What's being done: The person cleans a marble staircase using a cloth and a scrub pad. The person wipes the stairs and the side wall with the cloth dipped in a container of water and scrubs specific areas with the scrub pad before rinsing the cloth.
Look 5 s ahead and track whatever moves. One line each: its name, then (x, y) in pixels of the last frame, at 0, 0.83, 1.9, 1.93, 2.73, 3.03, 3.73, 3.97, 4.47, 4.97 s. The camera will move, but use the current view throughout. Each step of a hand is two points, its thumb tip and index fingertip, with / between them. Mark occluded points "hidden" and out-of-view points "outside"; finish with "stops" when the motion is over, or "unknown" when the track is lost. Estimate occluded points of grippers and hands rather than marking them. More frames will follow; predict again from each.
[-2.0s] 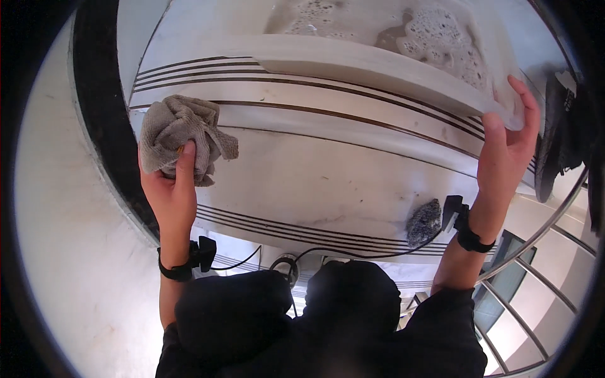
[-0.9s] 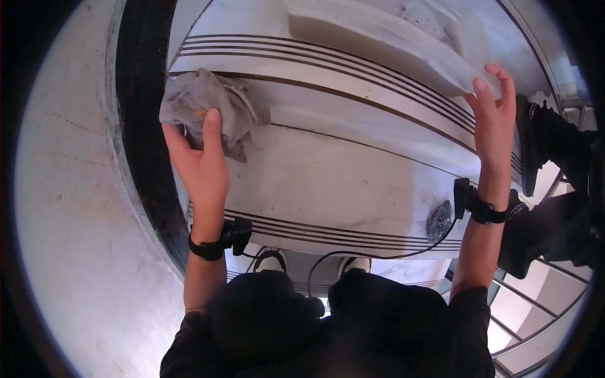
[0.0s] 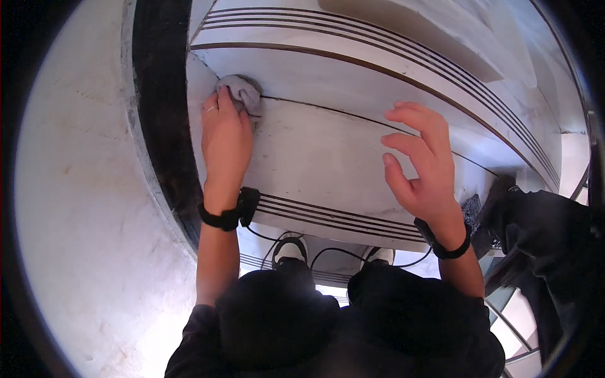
gray cleaning cloth: (238, 97) (373, 144) (249, 151) (247, 157) (381, 158) (326, 139) (358, 151) (359, 148) (360, 149) (298, 161)
steel wool scrub pad: (471, 212) (471, 212) (471, 212) (471, 212) (467, 214) (465, 214) (428, 154) (433, 144) outside hidden
left hand: (242, 112)/(224, 89) (404, 168)/(408, 158) (249, 159)/(243, 135) (248, 168)/(240, 145) (377, 174)/(378, 148) (323, 153)/(318, 121) (352, 169)/(355, 135) (352, 170)/(354, 136) (353, 175)/(351, 137) (226, 144)/(223, 119)
right hand: (397, 156)/(393, 142) (398, 148)/(401, 137) (402, 160)/(403, 147) (401, 161)/(402, 149) (442, 172)/(448, 160) (458, 211)/(471, 200) (436, 175)/(440, 168) (447, 161)/(453, 157) (397, 143)/(394, 116) (303, 170)/(301, 146)

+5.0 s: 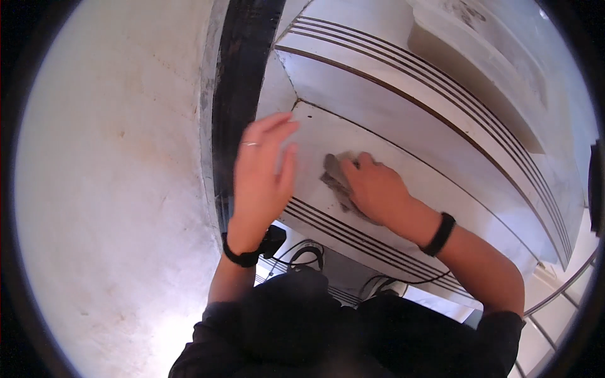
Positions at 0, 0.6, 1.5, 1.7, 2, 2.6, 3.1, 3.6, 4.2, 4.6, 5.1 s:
gray cleaning cloth: (344, 181) (245, 161) (260, 160) (276, 108) (256, 118) (321, 113) (284, 102) (281, 176) (279, 166) (306, 139) (426, 192)
left hand: (287, 150)/(292, 127) (186, 165)/(172, 135) (193, 174)/(173, 143) (200, 170)/(179, 139) (202, 170)/(181, 140) (216, 167)/(187, 136) (233, 169)/(204, 137) (265, 152)/(266, 134) (278, 202)/(265, 173) (302, 188)/(299, 145) (407, 233)/(425, 202)
right hand: (347, 191)/(351, 168) (247, 168)/(261, 136) (256, 148)/(268, 148) (265, 115)/(275, 115) (259, 138)/(267, 122) (317, 128)/(310, 114) (297, 113)/(291, 101) (264, 205)/(260, 190) (274, 199)/(263, 186) (304, 163)/(293, 154) (415, 227)/(415, 198)

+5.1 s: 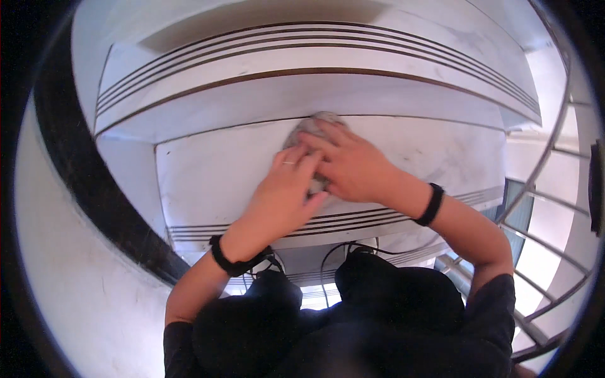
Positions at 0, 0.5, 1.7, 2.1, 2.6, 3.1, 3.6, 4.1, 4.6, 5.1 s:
gray cleaning cloth: (314, 142) (356, 150) (495, 156) (428, 144) (437, 154) (493, 178) (459, 150) (435, 150) (496, 175) (401, 142)
left hand: (315, 195)/(313, 154) (302, 171)/(308, 145) (337, 171)/(349, 144) (333, 165)/(347, 144) (328, 157)/(341, 139) stops
right hand: (326, 183)/(304, 156) (369, 178)/(352, 160) (494, 162)/(500, 164) (428, 165)/(441, 144) (443, 171)/(437, 145) (491, 189)/(499, 182) (451, 163)/(463, 152) (443, 162)/(434, 138) (494, 185)/(503, 176) (398, 170)/(412, 143)

